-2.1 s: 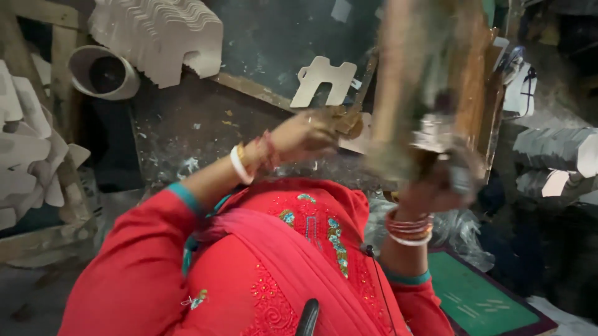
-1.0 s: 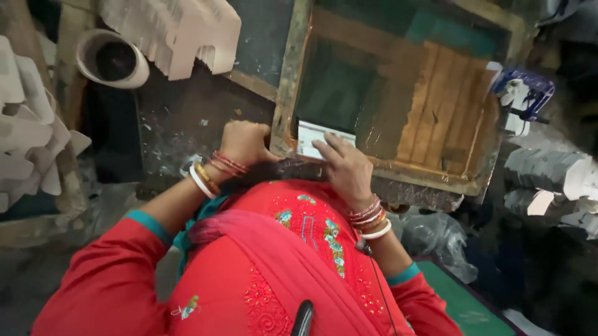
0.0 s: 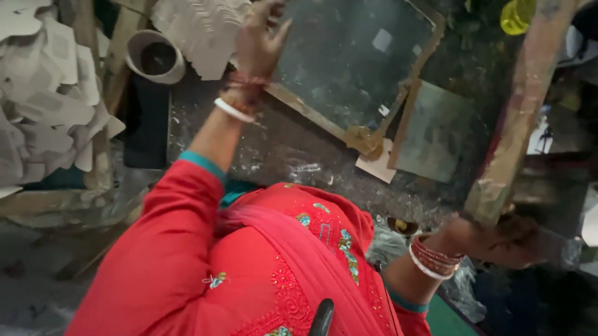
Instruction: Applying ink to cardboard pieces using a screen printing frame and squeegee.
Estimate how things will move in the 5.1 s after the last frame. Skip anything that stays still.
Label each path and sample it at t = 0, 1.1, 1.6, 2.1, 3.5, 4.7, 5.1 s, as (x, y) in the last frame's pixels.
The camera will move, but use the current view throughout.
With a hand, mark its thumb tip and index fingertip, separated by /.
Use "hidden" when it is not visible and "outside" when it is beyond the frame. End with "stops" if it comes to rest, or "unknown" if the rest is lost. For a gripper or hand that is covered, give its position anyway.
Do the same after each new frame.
wooden screen printing frame: (525, 103) (502, 131) (509, 144) (461, 111) (432, 100) (532, 117) (503, 127)
small squeegee: (551, 205) (543, 207) (550, 218) (446, 176) (375, 154) (554, 225) (541, 209)
notched cardboard piece: hidden (344, 90) (361, 97) (358, 96) hidden hidden hidden
notched cardboard piece: hidden hidden hidden hidden hidden (242, 44) (344, 81)
left hand: (294, 29)/(287, 15) (347, 118)/(355, 112) (361, 125)/(369, 122) (339, 152)/(345, 154) (321, 173)/(315, 149) (261, 62)/(256, 59) (352, 109)/(359, 105)
right hand: (519, 223)/(528, 222) (515, 225)/(534, 225) (526, 245)/(546, 246) (440, 175)/(453, 169) (370, 164)/(385, 154) (494, 214)/(533, 232) (503, 222)/(532, 230)

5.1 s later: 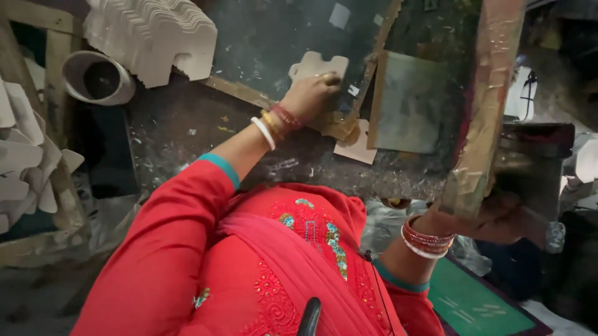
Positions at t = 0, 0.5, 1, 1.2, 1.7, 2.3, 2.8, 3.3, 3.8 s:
wooden screen printing frame: (486, 98) (495, 104) (404, 83) (397, 87) (398, 95) (428, 81) (480, 67) (482, 78) (481, 102)
small squeegee: (534, 179) (541, 184) (342, 142) (329, 94) (329, 115) (415, 157) (523, 167) (515, 186) (522, 186)
notched cardboard piece: (318, 72) (335, 80) hidden hidden hidden (324, 90) (330, 85) hidden hidden
notched cardboard piece: hidden hidden hidden hidden hidden hidden hidden (195, 44) (303, 88)
left hand: (330, 100)/(337, 95) (341, 111)/(351, 107) (292, 151)/(288, 145) (286, 160)/(262, 143) (282, 166)/(259, 148) (319, 173)/(323, 144) (329, 67)/(320, 58) (216, 87)/(218, 63) (315, 114)/(319, 104)
right hand: (496, 198)/(528, 202) (519, 200)/(537, 192) (358, 151)/(357, 135) (342, 106)/(334, 88) (329, 135)/(319, 116) (405, 160)/(420, 155) (475, 179)/(490, 185) (495, 202)/(498, 203) (501, 187)/(517, 183)

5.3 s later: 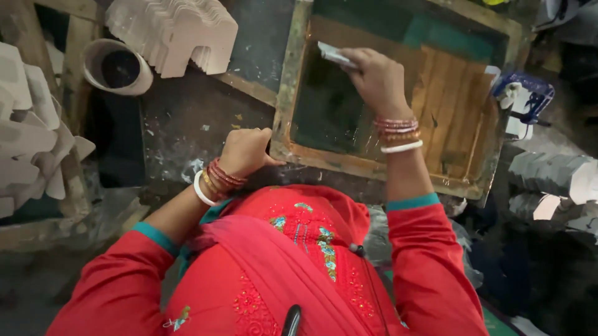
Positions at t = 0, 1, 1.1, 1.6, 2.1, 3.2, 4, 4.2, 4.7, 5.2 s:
wooden screen printing frame: (397, 91) (427, 83) (447, 88) (504, 74) (493, 83) (492, 113) (400, 86) (401, 85) (397, 86) (392, 85)
small squeegee: (339, 57) (395, 155) (449, 161) (533, 179) (527, 183) (537, 178) (368, 62) (359, 96) (337, 69) (325, 140)
notched cardboard piece: hidden (331, 86) (331, 86) (314, 22) hidden hidden hidden hidden hidden hidden
notched cardboard piece: hidden hidden hidden hidden (194, 46) (337, 79) hidden hidden hidden hidden
left hand: (283, 164)/(262, 143) (315, 157)/(322, 134) (320, 110)/(331, 91) (291, 22)/(287, 18) (215, 67)/(215, 60) (340, 107)/(351, 103) (289, 161)/(266, 143) (288, 160)/(266, 143) (287, 159)/(267, 141) (284, 159)/(261, 143)
right hand: (346, 74)/(340, 57) (395, 162)/(403, 150) (446, 169)/(459, 157) (513, 203)/(537, 178) (508, 197)/(514, 183) (522, 205)/(539, 201) (374, 74)/(373, 60) (371, 107)/(366, 93) (352, 82)/(346, 66) (332, 156)/(322, 137)

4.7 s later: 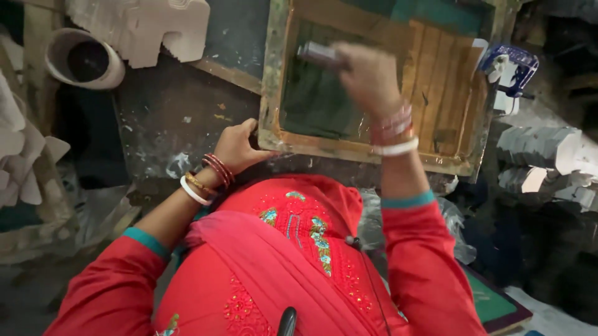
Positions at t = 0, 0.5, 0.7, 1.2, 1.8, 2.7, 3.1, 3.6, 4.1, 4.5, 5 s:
wooden screen printing frame: (385, 70) (380, 69) (379, 72) (386, 69) (385, 65) (462, 61) (490, 75) (476, 88) (457, 79) (385, 67) (382, 77)
small squeegee: (322, 56) (315, 131) (312, 121) (325, 73) (317, 128) (521, 161) (532, 178) (528, 174) (501, 140) (318, 96) (313, 100)
notched cardboard piece: hidden hidden hidden hidden hidden hidden (191, 37) (319, 63) (317, 69) hidden hidden
left hand: (278, 152)/(256, 136) (275, 153)/(251, 139) (274, 151)/(249, 135) (276, 156)/(246, 137) (276, 153)/(256, 137) (213, 28)/outside (213, 68)/(212, 67) (327, 99)/(335, 94) (327, 119)/(338, 114) (276, 150)/(250, 136) (268, 154)/(246, 138)
right hand: (339, 69)/(331, 52) (323, 146)/(312, 128) (332, 127)/(320, 111) (322, 91)/(313, 74) (320, 152)/(312, 132) (484, 183)/(506, 184) (475, 177)/(508, 190) (483, 176)/(507, 179) (483, 158)/(500, 148) (332, 113)/(327, 96) (315, 121)/(304, 100)

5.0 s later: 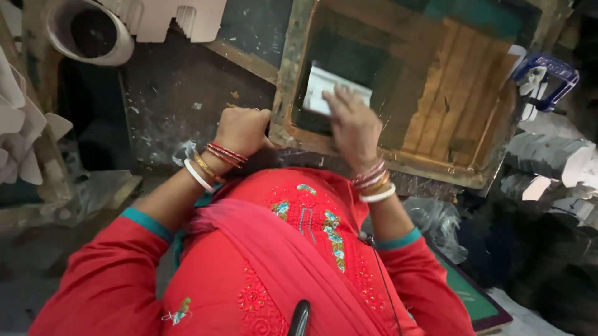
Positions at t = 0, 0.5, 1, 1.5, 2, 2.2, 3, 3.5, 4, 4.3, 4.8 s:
wooden screen printing frame: (411, 75) (422, 69) (510, 78) (535, 63) (513, 93) (519, 95) (517, 104) (477, 82) (407, 72) (417, 76) (415, 77)
small squeegee: (336, 92) (366, 135) (552, 157) (561, 180) (556, 183) (563, 183) (559, 188) (486, 156) (347, 37) (346, 76) (343, 134)
notched cardboard piece: hidden hidden hidden (186, 7) (311, 56) (345, 46) (345, 54) (344, 58) hidden hidden hidden
left hand: (282, 144)/(261, 125) (310, 161)/(300, 138) (329, 28)/(323, 15) (211, 43)/(209, 20) (323, 86)/(333, 78) (353, 79)/(364, 73) (350, 89)/(357, 84) (335, 134)/(340, 132) (284, 150)/(261, 129) (281, 153)/(260, 130) (293, 157)/(273, 139)
right hand: (335, 114)/(327, 91) (361, 149)/(371, 135) (501, 164)/(532, 180) (536, 202)/(530, 201) (526, 199)/(548, 190) (536, 199)/(554, 196) (538, 210)/(560, 205) (480, 164)/(490, 152) (352, 49)/(352, 35) (343, 97)/(337, 76) (343, 151)/(342, 134)

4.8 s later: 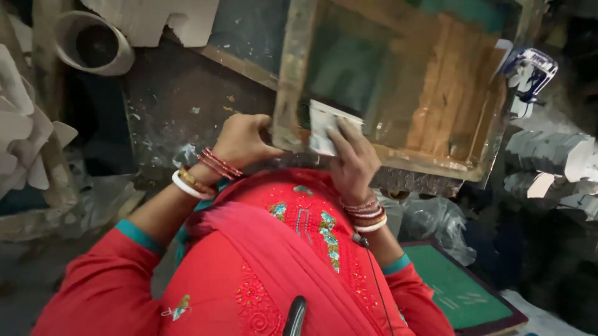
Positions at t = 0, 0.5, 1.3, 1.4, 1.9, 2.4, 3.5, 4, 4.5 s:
wooden screen printing frame: (402, 70) (472, 58) (529, 20) (534, 17) (557, 68) (545, 60) (538, 114) (537, 70) (529, 80)
small squeegee: (335, 129) (513, 145) (557, 154) (566, 155) hidden hidden hidden hidden hidden
notched cardboard piece: hidden (329, 54) (293, 48) (293, 48) (293, 48) (293, 48) (302, 59) hidden hidden
notched cardboard piece: hidden hidden hidden hidden hidden hidden hidden (148, 3) outside
left hand: (287, 154)/(267, 138) (320, 38)/(313, 25) (250, 128)/(246, 123) (233, 133)/(230, 125) (211, 135)/(212, 125) (210, 134)/(210, 124) (293, 39)/(290, 33) (179, 47)/(175, 26) (186, 34)/(187, 27)
right hand: (336, 146)/(334, 129) (472, 158)/(489, 165) (514, 167)/(544, 172) (526, 174)/(552, 171) (532, 199)/(571, 203) (539, 227)/(591, 234) (539, 246)/(557, 241) (535, 199)/(575, 198) (524, 206)/(564, 213)

